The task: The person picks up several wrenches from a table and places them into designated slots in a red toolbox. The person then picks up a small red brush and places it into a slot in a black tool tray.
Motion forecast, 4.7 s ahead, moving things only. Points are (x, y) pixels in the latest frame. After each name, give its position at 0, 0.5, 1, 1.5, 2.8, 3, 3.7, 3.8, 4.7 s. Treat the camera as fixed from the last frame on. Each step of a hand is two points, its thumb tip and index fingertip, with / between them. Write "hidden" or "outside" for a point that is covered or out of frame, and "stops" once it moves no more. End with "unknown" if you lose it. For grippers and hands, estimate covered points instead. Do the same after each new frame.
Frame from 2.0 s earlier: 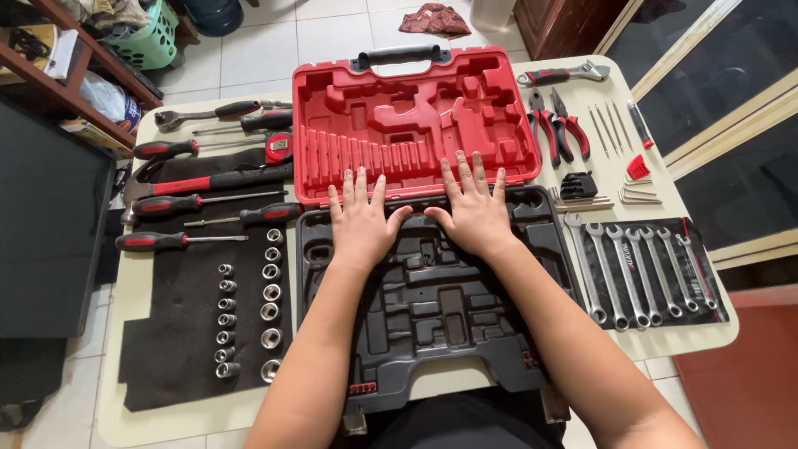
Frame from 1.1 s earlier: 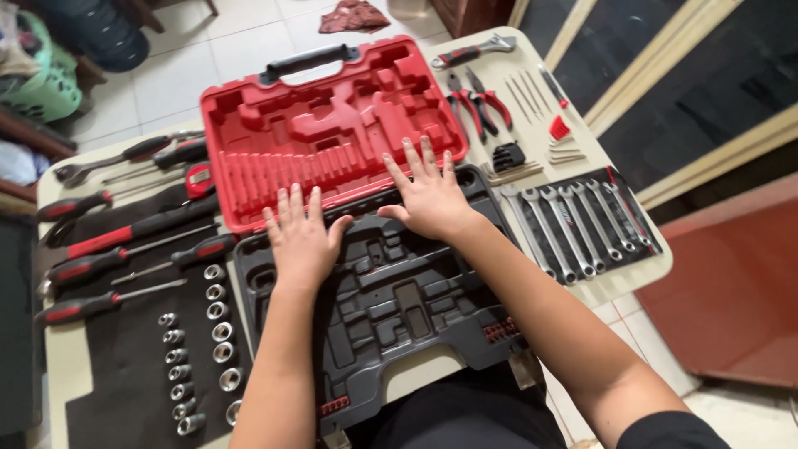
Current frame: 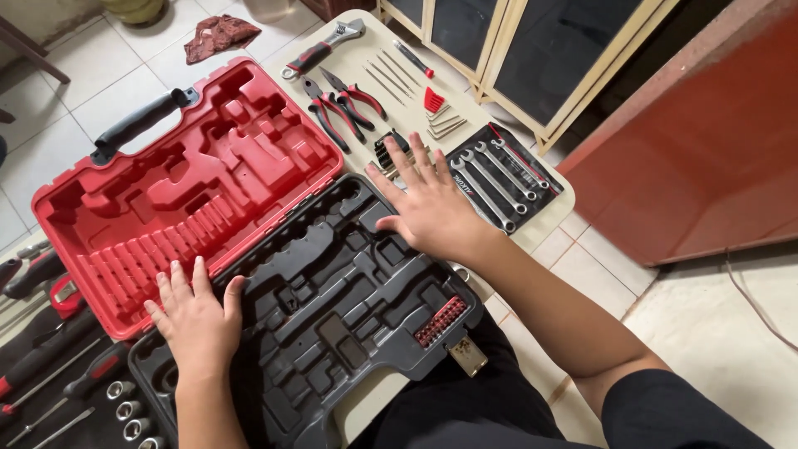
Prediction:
large silver combination wrench: (421, 229) (421, 229) (421, 229) (421, 229) (424, 232) (427, 232) (425, 231) (426, 232) (438, 235)
right hand: (375, 221)/(368, 163) (441, 213)/(399, 193) (430, 239)/(417, 218) (426, 236)/(412, 216) (433, 237)/(435, 236) (428, 240)/(429, 227) (446, 253)/(443, 238) (447, 256)/(443, 242) (459, 260)/(461, 249)

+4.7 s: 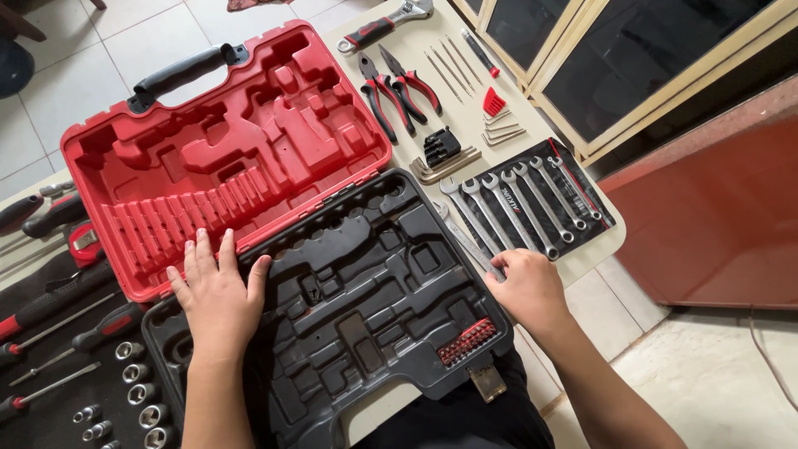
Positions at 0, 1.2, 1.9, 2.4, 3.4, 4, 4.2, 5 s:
large silver combination wrench: (474, 248) (495, 275) (507, 283) (517, 273) (356, 167) (266, 173) (245, 190) (163, 233)
right hand: (490, 277)/(494, 266) (520, 301)/(521, 294) (535, 320)/(527, 295) (548, 312)/(547, 294) (403, 221)/(391, 213) (306, 218)/(293, 214) (278, 224)/(266, 229) (196, 253)/(194, 267)

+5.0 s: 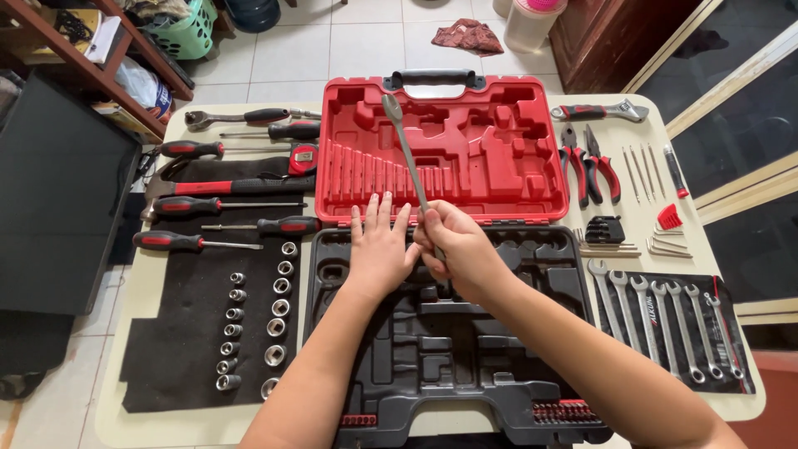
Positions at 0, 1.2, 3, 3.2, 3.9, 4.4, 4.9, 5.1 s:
large silver combination wrench: (415, 182) (361, 174) (329, 154) (329, 157) (330, 162) stops
right hand: (430, 208)/(417, 217) (361, 188)/(350, 193) (329, 187)/(335, 186) (331, 186)/(336, 184) (322, 185)/(331, 185) (320, 190)/(328, 182) (315, 208)/(320, 151) (315, 207)/(323, 150)

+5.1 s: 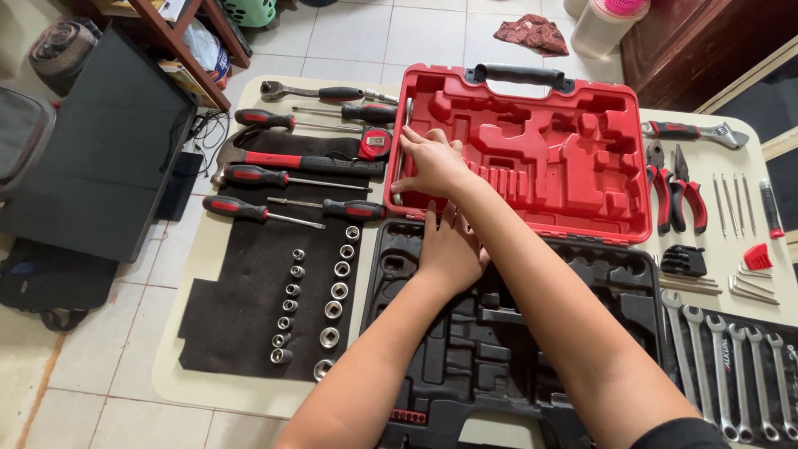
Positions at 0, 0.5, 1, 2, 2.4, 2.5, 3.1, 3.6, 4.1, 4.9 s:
left hand: (493, 245)/(483, 219) (490, 244)/(480, 221) (489, 244)/(483, 217) (491, 243)/(486, 215) (492, 246)/(483, 220) (493, 246)/(484, 220) (493, 243)/(483, 218) (493, 246)/(481, 219) (495, 246)/(483, 222) (510, 242)/(490, 221)
right hand: (389, 195)/(402, 138) (393, 196)/(402, 139) (391, 197)/(403, 140) (390, 198)/(405, 132) (391, 194)/(406, 133) (389, 195)/(405, 132) (387, 194)/(404, 133) (390, 194)/(406, 135) (397, 188)/(408, 144) (420, 197)/(424, 165)

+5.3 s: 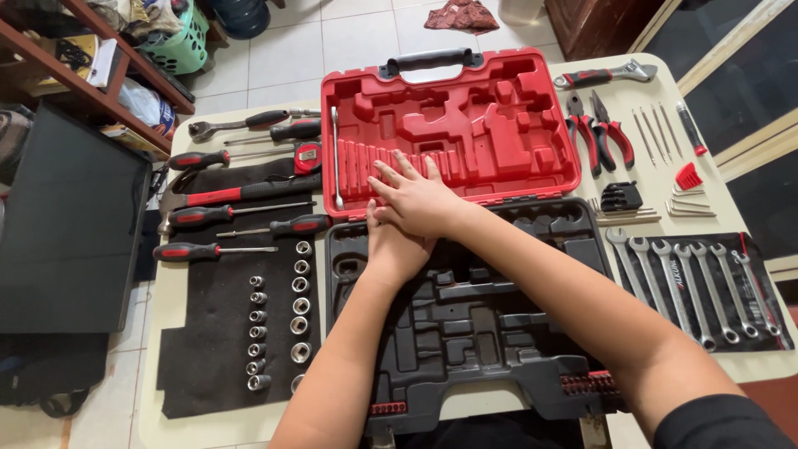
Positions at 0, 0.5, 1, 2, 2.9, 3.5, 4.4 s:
left hand: (439, 229)/(420, 209) (430, 240)/(425, 202) (443, 226)/(429, 195) stops
right hand: (374, 213)/(371, 181) (411, 242)/(406, 202) (471, 249)/(465, 201) (595, 260)/(608, 213) (622, 284)/(629, 255) (621, 281)/(630, 257) (638, 276)/(643, 257)

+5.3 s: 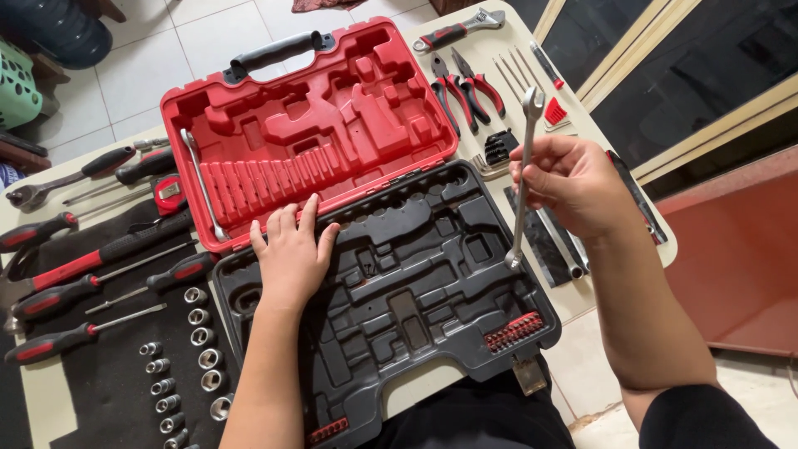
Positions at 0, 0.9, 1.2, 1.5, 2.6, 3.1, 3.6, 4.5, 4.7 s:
silver combination wrench: (524, 177) (442, 181) (405, 175) (372, 166) (333, 174) (272, 176) (254, 178) (187, 177) (182, 168)
left hand: (336, 226)/(312, 199) (336, 226)/(312, 198) (336, 226)/(312, 198) (335, 227)/(312, 199) (332, 226)/(328, 210) (286, 217)/(298, 214) (285, 213)/(289, 204) (221, 204)/(214, 232) (211, 197)/(196, 226)
right hand: (518, 169)/(513, 152) (430, 158)/(416, 130) (403, 147)/(386, 132) (367, 145)/(358, 131) (324, 173)/(323, 157) (375, 205)/(370, 178) (407, 206)/(404, 189) (416, 204)/(407, 194) (413, 205)/(406, 195)

